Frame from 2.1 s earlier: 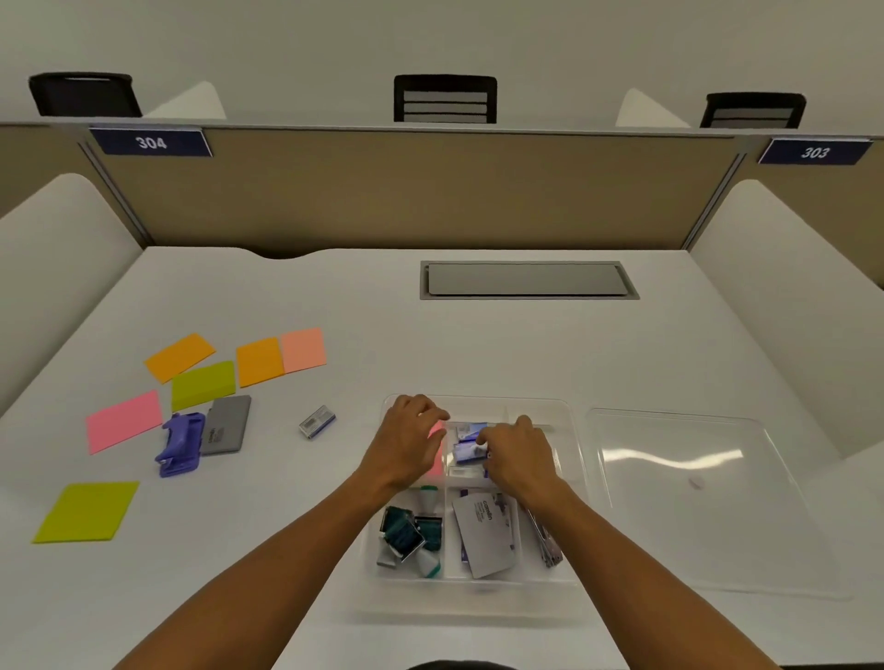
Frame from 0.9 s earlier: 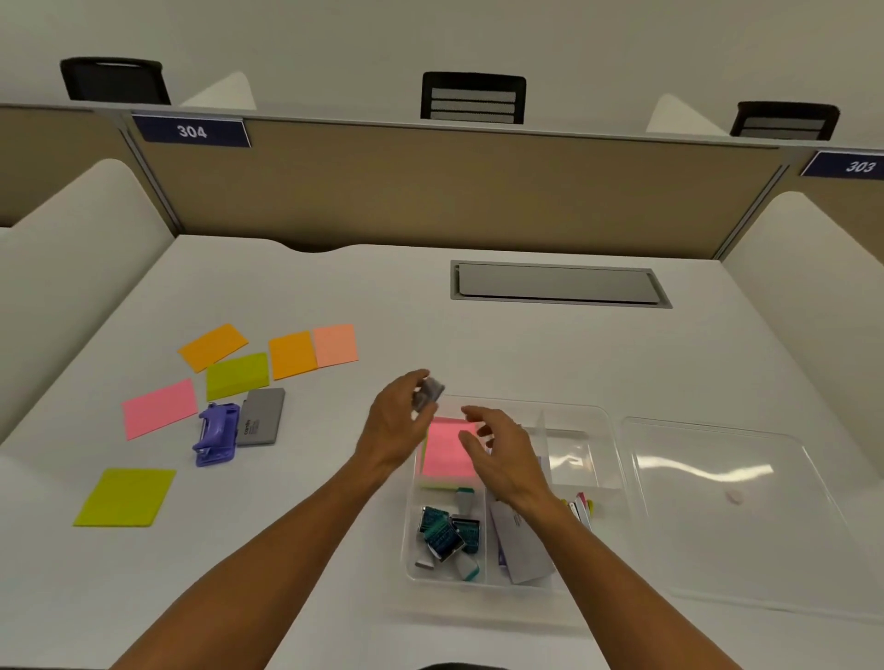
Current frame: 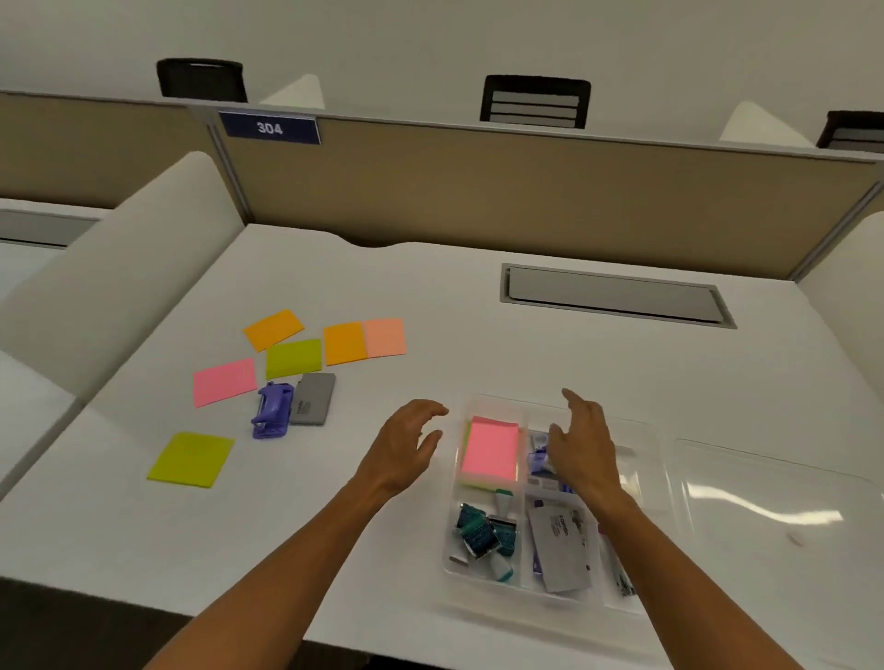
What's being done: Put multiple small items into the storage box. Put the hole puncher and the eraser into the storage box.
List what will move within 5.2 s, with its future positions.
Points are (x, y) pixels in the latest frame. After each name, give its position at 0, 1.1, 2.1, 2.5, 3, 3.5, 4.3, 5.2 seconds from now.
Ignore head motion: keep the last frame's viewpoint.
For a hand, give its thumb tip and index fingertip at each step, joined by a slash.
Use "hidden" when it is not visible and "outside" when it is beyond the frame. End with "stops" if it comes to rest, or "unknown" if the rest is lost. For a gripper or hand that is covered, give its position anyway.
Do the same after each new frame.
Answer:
purple hole puncher: (272, 410) (281, 402) (300, 410) (365, 391) (474, 400) (520, 398) (624, 461) (616, 473)
flat gray case: (312, 398) (311, 397) (344, 424) (442, 427) (558, 522) (556, 543) stops
left hand: (438, 431)/(445, 409) (301, 422)/(272, 400) (303, 411)/(287, 416) (367, 396)/(357, 396) (472, 404)/(467, 404) (533, 410)/(517, 399) (657, 475)/(630, 475) (621, 448)/(604, 429)
right hand: (553, 428)/(566, 391) (317, 430)/(327, 372) (335, 461)/(369, 404) (437, 469)/(460, 383) (565, 568)/(563, 472) (565, 581)/(566, 491) (725, 509)/(777, 474) (635, 501)/(653, 458)

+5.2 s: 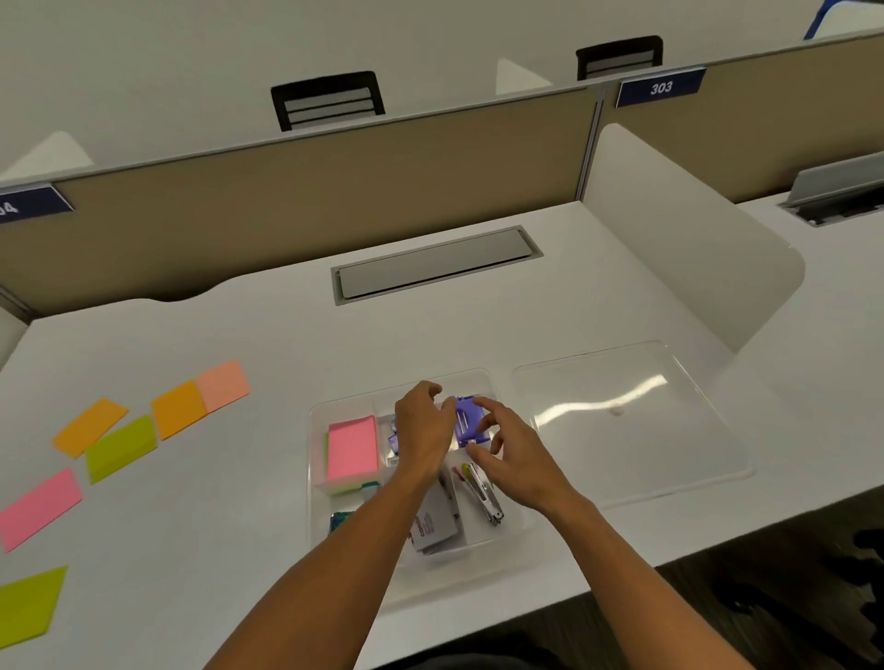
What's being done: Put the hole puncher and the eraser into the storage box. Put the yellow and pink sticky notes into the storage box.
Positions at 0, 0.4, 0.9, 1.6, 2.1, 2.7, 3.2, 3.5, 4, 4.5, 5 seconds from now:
yellow-green sticky note: (28, 606) (28, 606) (28, 606) (28, 606) (82, 561) (126, 555) (143, 499) (208, 434) (331, 433) (334, 464) (334, 464)
salmon pink sticky note: (222, 385) (222, 385) (222, 385) (222, 385) (219, 384) (242, 405) (239, 412) (303, 385) (400, 394) (371, 421) (343, 440)
left hand: (450, 399)/(436, 388) (369, 398)/(356, 380) (207, 465)/(193, 451) (81, 559)/outside (89, 568)/(50, 555) (141, 550)/(84, 552) (113, 496)/(129, 483) (188, 419)/(201, 409) (332, 405)/(341, 399) (316, 423)/(327, 410) (258, 435)/(268, 415)
right hand: (467, 441)/(471, 397) (391, 424)/(395, 373) (259, 452)/(250, 402) (216, 440)/(210, 395) (224, 401)/(206, 361) (227, 431)/(237, 378) (250, 393)/(244, 383) (317, 367)/(305, 358) (420, 384)/(412, 359) (387, 412)/(370, 387) (355, 416)/(329, 408)

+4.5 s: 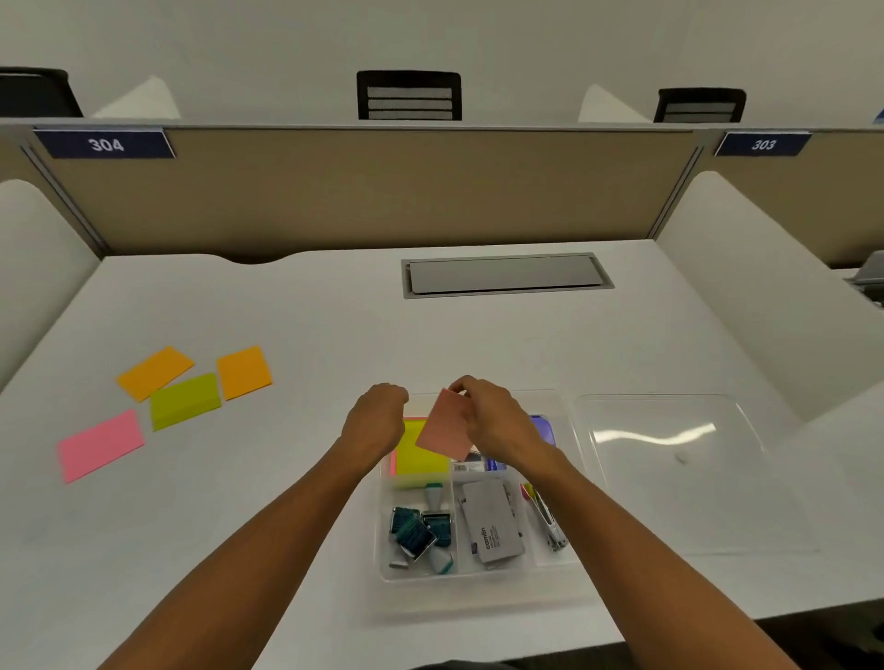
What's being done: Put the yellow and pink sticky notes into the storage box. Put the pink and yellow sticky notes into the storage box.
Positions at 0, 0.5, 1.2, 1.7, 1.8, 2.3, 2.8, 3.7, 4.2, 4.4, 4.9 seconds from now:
salmon pink sticky note: (449, 424) (414, 437) (414, 457) (414, 457) (414, 457) (414, 457) (414, 457) (414, 457) hidden hidden hidden
bright pink sticky note: (101, 445) (101, 445) (101, 445) (101, 445) (101, 445) (113, 440) (120, 439) (256, 448) (337, 429) (370, 430) (420, 438)
orange sticky note: (245, 373) (245, 373) (245, 373) (245, 373) (245, 373) (234, 371) (248, 383) (392, 395) (418, 451) (439, 447) (439, 447)
left hand: (388, 415)/(398, 403) (335, 416)/(345, 398) (251, 432)/(219, 398) (146, 460)/(105, 426) (132, 455)/(100, 419) (131, 459)/(100, 423) (127, 451)/(103, 445) (240, 444)/(232, 441) (315, 425)/(322, 423) (352, 424)/(353, 418) (397, 432)/(396, 437)
right hand: (467, 418)/(452, 390) (429, 415)/(403, 402) (362, 401)/(356, 382) (257, 404)/(249, 371) (255, 395)/(242, 363) (241, 393)/(229, 347) (252, 406)/(271, 353) (412, 374)/(391, 351) (431, 430)/(408, 411) (445, 429)/(413, 400) (470, 407)/(457, 386)

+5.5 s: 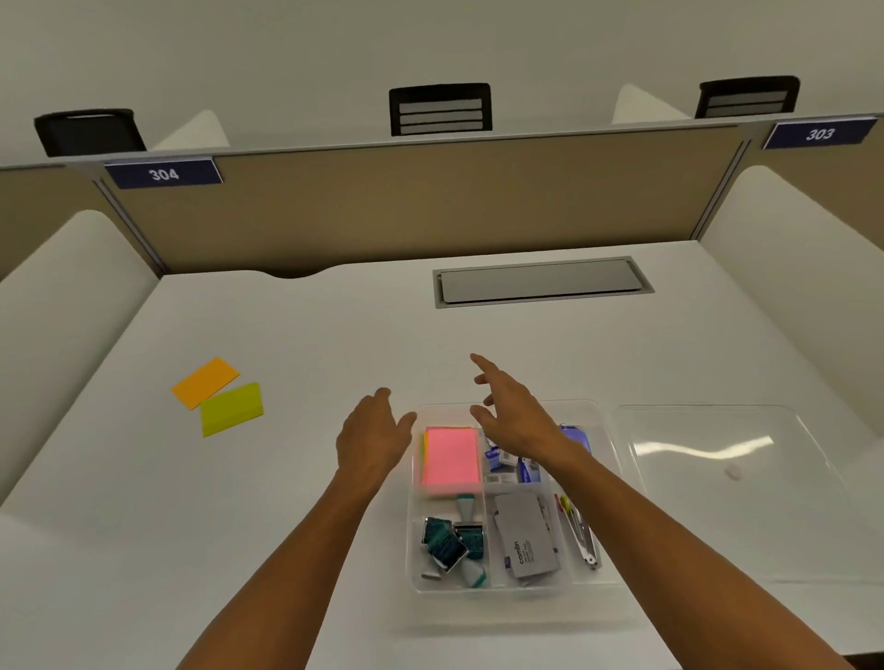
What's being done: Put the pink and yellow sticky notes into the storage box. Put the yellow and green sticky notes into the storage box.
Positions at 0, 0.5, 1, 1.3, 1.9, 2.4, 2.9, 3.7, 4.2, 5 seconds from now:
orange sticky note: (204, 383) (204, 383) (204, 383) (204, 383) (186, 426) (201, 432) (201, 436) (377, 416) (444, 447) (452, 479)
green sticky note: (232, 409) (232, 409) (232, 409) (232, 409) (262, 432) (262, 438) (288, 451) (445, 402) (498, 412) (447, 439)
left hand: (412, 412)/(386, 394) (316, 419)/(279, 395) (222, 413)/(187, 393) (208, 405)/(190, 387) (181, 444)/(173, 452) (200, 453)/(172, 424) (194, 439)/(172, 439) (364, 412)/(363, 410) (432, 454)/(435, 451) (409, 439)/(410, 437)
right hand: (469, 408)/(473, 354) (356, 416)/(353, 369) (277, 447)/(277, 404) (250, 452)/(239, 406) (265, 450)/(268, 439) (260, 457)/(257, 399) (284, 468)/(302, 432) (461, 397)/(453, 386) (510, 408)/(511, 395) (463, 438)/(462, 414)

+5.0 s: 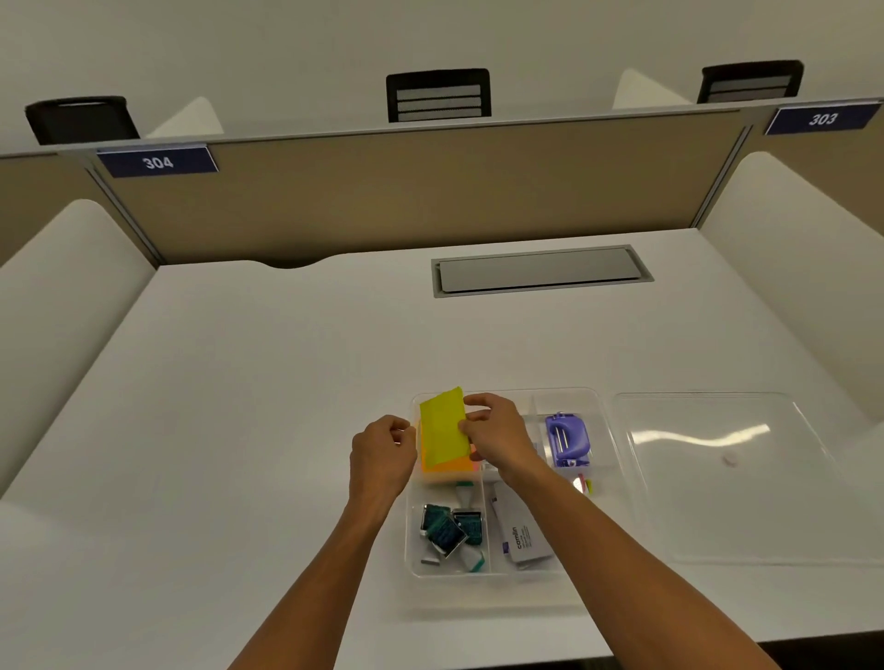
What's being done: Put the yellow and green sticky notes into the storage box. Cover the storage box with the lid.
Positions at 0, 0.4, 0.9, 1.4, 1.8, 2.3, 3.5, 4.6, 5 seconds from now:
clear compartment storage box: (511, 490) (511, 490) (511, 490) (510, 488) (487, 465) stops
clear plastic lid: (729, 466) (729, 466) (729, 466) (729, 466) (729, 466) (729, 466) (729, 466) (715, 394) (661, 323)
left hand: (407, 427)/(408, 426) (403, 430)/(407, 430) (436, 443)/(433, 428) (411, 479)/(431, 436) (395, 460)/(410, 414) (461, 432)/(445, 398) (700, 502)/(646, 445) (653, 383)/(622, 358) (557, 307)/(586, 305)
right hand: (461, 426)/(460, 403) (476, 434)/(466, 414) (519, 424)/(531, 381) (580, 465)/(600, 436) (555, 437)/(568, 415) (554, 431)/(581, 391) (809, 484)/(863, 461) (879, 414)/(862, 416) (850, 324)/(827, 329)

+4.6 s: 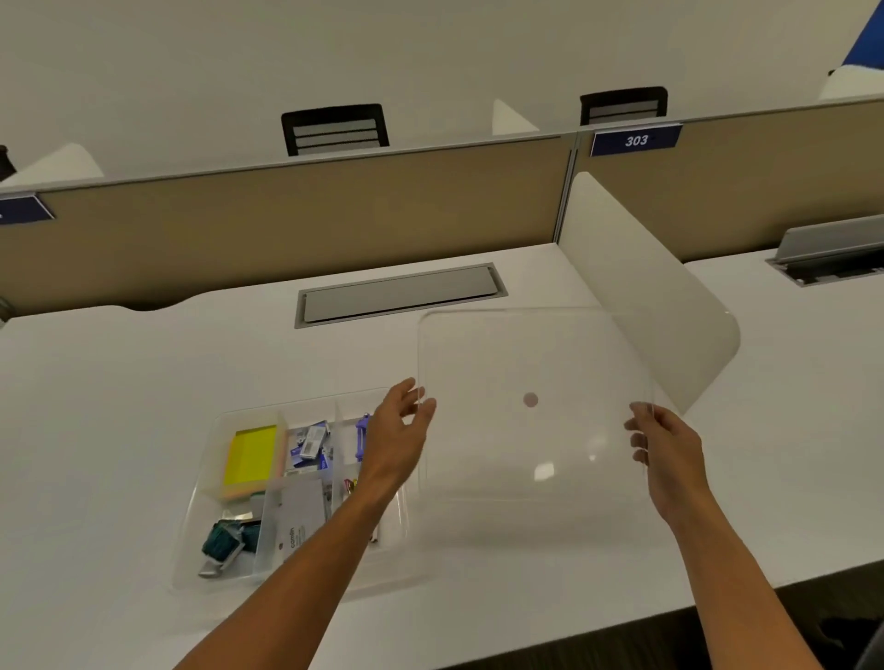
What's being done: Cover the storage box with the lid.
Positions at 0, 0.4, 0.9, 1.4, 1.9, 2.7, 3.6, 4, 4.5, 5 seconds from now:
clear plastic lid: (530, 401) (443, 338) (336, 363) (306, 432) (307, 449) (306, 478) stops
left hand: (430, 398)/(413, 376) (282, 337)/(339, 330) (152, 366)/(201, 335) (178, 459)/(163, 399) (202, 457)/(187, 428) (198, 488)/(192, 461) (235, 508)/(221, 470) (248, 507)/(224, 467) (261, 502)/(235, 470) (274, 464)/(244, 426)
right hand: (636, 407)/(627, 410) (568, 329)/(553, 336) (457, 329)/(432, 319) (383, 415)/(414, 366) (386, 431)/(409, 387) (368, 469)/(401, 426) (355, 482)/(379, 443) (353, 481)/(383, 435) (343, 479)/(375, 429) (328, 452)/(366, 401)

